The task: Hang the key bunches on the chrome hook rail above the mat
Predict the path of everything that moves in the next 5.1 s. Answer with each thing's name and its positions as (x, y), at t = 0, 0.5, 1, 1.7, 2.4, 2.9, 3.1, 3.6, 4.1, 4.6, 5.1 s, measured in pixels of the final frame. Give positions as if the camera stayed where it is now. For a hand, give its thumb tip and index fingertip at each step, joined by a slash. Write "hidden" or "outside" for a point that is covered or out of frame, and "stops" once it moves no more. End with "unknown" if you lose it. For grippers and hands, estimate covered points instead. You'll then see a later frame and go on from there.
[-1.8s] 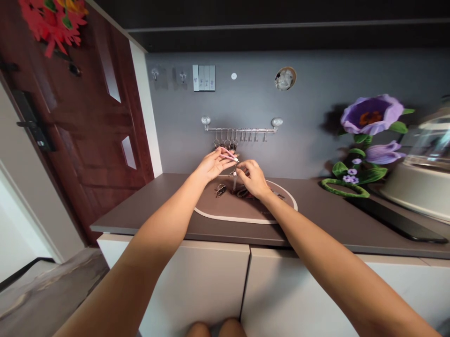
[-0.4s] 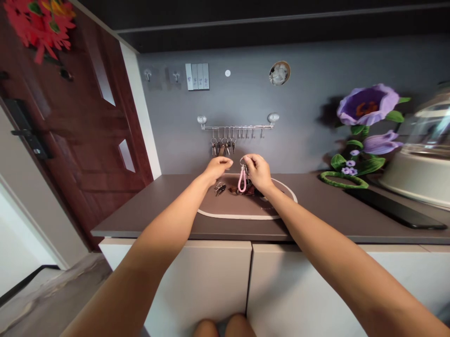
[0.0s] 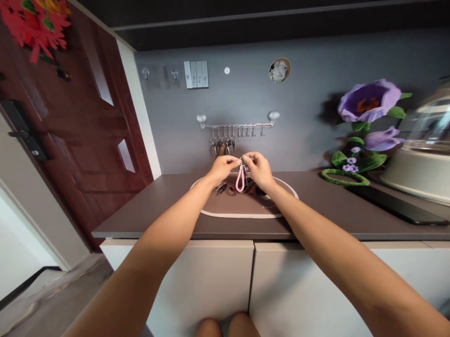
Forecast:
key bunch with pink loop strap: (240, 178) (234, 172) (235, 153) (234, 146) (235, 151) stops
small bunch of black and silver keys: (221, 188) (221, 188) (221, 188) (221, 188) (221, 188) (221, 188) (221, 188) (221, 188) (221, 187) (221, 182) (225, 173)
left hand: (243, 161)/(242, 163) (238, 159)/(238, 160) (228, 158)/(231, 160) (228, 159)/(229, 159) (226, 160)/(228, 158) (226, 165)/(226, 165) (225, 170)/(224, 169) (223, 184)/(222, 182) (224, 183)/(221, 182) (225, 172)/(224, 172) (226, 160)/(225, 161)
right hand: (244, 157)/(244, 158) (241, 160)/(241, 163) (243, 143)/(243, 144) (242, 137)/(242, 137) (242, 140)/(241, 141) (240, 147)/(238, 145) (238, 152)/(239, 145) (234, 170)/(232, 167) (234, 175)/(230, 174) (234, 176)/(228, 172) (233, 166)/(229, 163)

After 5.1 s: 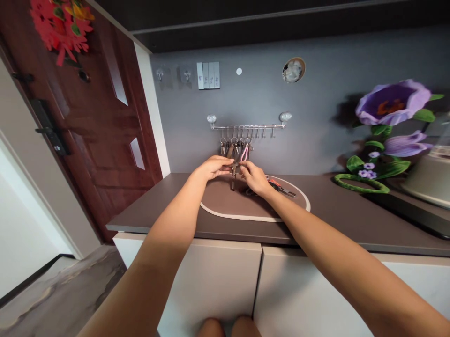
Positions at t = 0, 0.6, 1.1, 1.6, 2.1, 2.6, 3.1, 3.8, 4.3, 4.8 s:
small bunch of black and silver keys: (234, 174) (235, 173) (235, 173) (237, 170) (239, 166) (247, 157) (253, 149) (252, 152) stops
left hand: (235, 162)/(234, 162) (236, 160)/(236, 161) (238, 159)/(239, 160) (239, 157)/(239, 159) (241, 156)/(239, 159) (240, 161)/(239, 162) (241, 172)/(242, 175) (241, 173)/(241, 175) (242, 173)/(243, 175) (248, 180)/(250, 180)
right hand: (242, 168)/(238, 164) (237, 168)/(235, 164) (239, 166)/(238, 165) (242, 163)/(243, 159) (243, 161)/(243, 163) (250, 149)/(250, 154) (257, 136)/(258, 137) (256, 143)/(257, 141) (256, 146)/(256, 144) (256, 149)/(256, 146)

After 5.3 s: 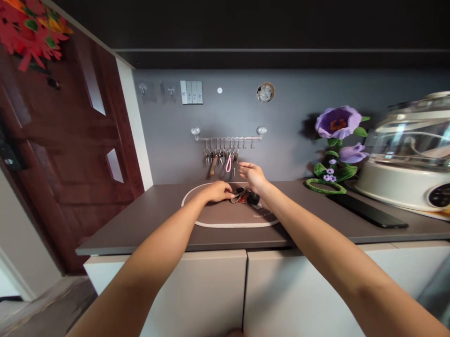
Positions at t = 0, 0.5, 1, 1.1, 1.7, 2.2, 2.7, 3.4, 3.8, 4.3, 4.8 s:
key bunch with brown leather strap: (236, 194) (233, 190) (230, 187) (230, 187) (223, 175) (220, 172) (225, 173) (240, 177) (244, 172) (246, 173) (245, 164)
left hand: (235, 196)/(233, 197) (230, 192)/(228, 196) (224, 179)/(224, 183) (222, 177)/(223, 181) (218, 166)/(222, 165) (214, 164)/(219, 159) (219, 167)/(224, 163) (218, 168)/(222, 168) (229, 178)/(229, 180) (241, 189)/(238, 187) (235, 182)/(234, 179)
right hand: (241, 169)/(240, 165) (244, 176)/(241, 174) (242, 177)/(237, 175) (241, 177)/(237, 175) (240, 176)/(235, 174) (235, 173)/(234, 173) (232, 175)/(230, 175) (242, 167)/(241, 168) (248, 162)/(247, 164) (248, 162)/(247, 163) (245, 153)/(244, 153)

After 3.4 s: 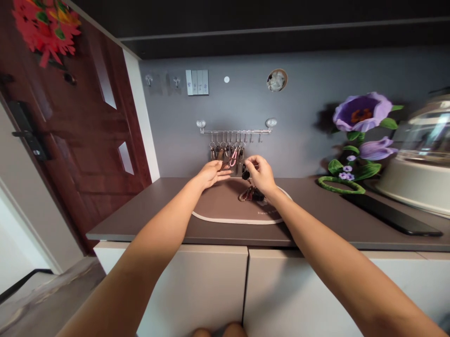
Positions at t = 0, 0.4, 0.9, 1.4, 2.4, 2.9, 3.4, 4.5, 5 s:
key bunch with brown leather strap: (245, 172) (250, 167) (252, 168) (251, 159) (248, 151) (248, 153) stops
left hand: (223, 162)/(227, 163) (234, 172)/(234, 175) (246, 185)/(243, 183) (240, 177)/(240, 174) (236, 171)/(236, 171) (236, 174)/(237, 175) (238, 177)/(239, 176) (249, 194)/(243, 199) (243, 185)/(238, 190)
right hand: (247, 161)/(247, 163) (255, 156)/(253, 159) (254, 156)/(253, 158) (251, 147)/(251, 147) (251, 140)/(250, 139) (250, 142)/(248, 142) (253, 146)/(250, 142) (255, 176)/(253, 173) (253, 175)/(251, 173)

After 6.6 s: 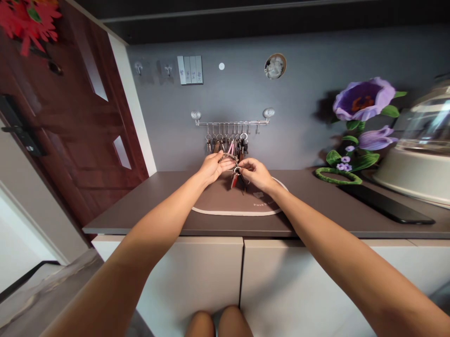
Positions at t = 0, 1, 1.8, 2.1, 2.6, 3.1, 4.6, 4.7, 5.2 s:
car fob bunch with beige loop: (238, 174) (240, 171) (249, 169) (254, 162) (253, 148) (253, 146) (253, 148) stops
left hand: (223, 150)/(226, 154) (222, 157)/(226, 157) (235, 164)/(234, 170) (234, 164)/(235, 169) (235, 165)/(235, 171) (235, 166)/(236, 172) (237, 169)/(238, 174) (237, 170)/(239, 174) (239, 174)/(240, 177)
right hand: (240, 169)/(239, 167) (246, 159)/(245, 162) (256, 151)/(255, 157) (261, 142)/(259, 148) (256, 129)/(256, 134) (255, 129)/(255, 134) (259, 142)/(259, 141) (259, 146)/(262, 144) (256, 176)/(259, 179)

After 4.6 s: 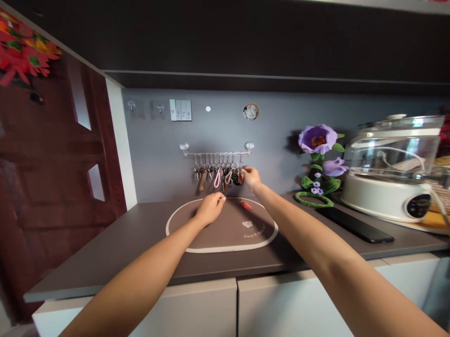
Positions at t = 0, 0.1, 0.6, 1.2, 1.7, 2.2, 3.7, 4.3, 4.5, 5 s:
key with red tag: (246, 205) (246, 205) (244, 205) (241, 204) (241, 204) (240, 201) (246, 165) (244, 170) stops
left hand: (224, 198)/(225, 202) (224, 199)/(226, 203) (226, 203)/(227, 205) (227, 205)/(227, 208) (226, 205)/(226, 208) (226, 205)/(227, 207) (226, 205)/(228, 209) (225, 205)/(227, 206) (225, 206)/(224, 193) (215, 212)/(199, 178)
right hand: (242, 170)/(242, 169) (243, 173)/(245, 171) (242, 203)/(246, 206) (238, 206)/(239, 202) (238, 204)/(237, 202) (237, 200)/(237, 201) (245, 158)/(244, 161) (246, 165)/(243, 166) (248, 169)/(251, 165) (236, 212)/(249, 180)

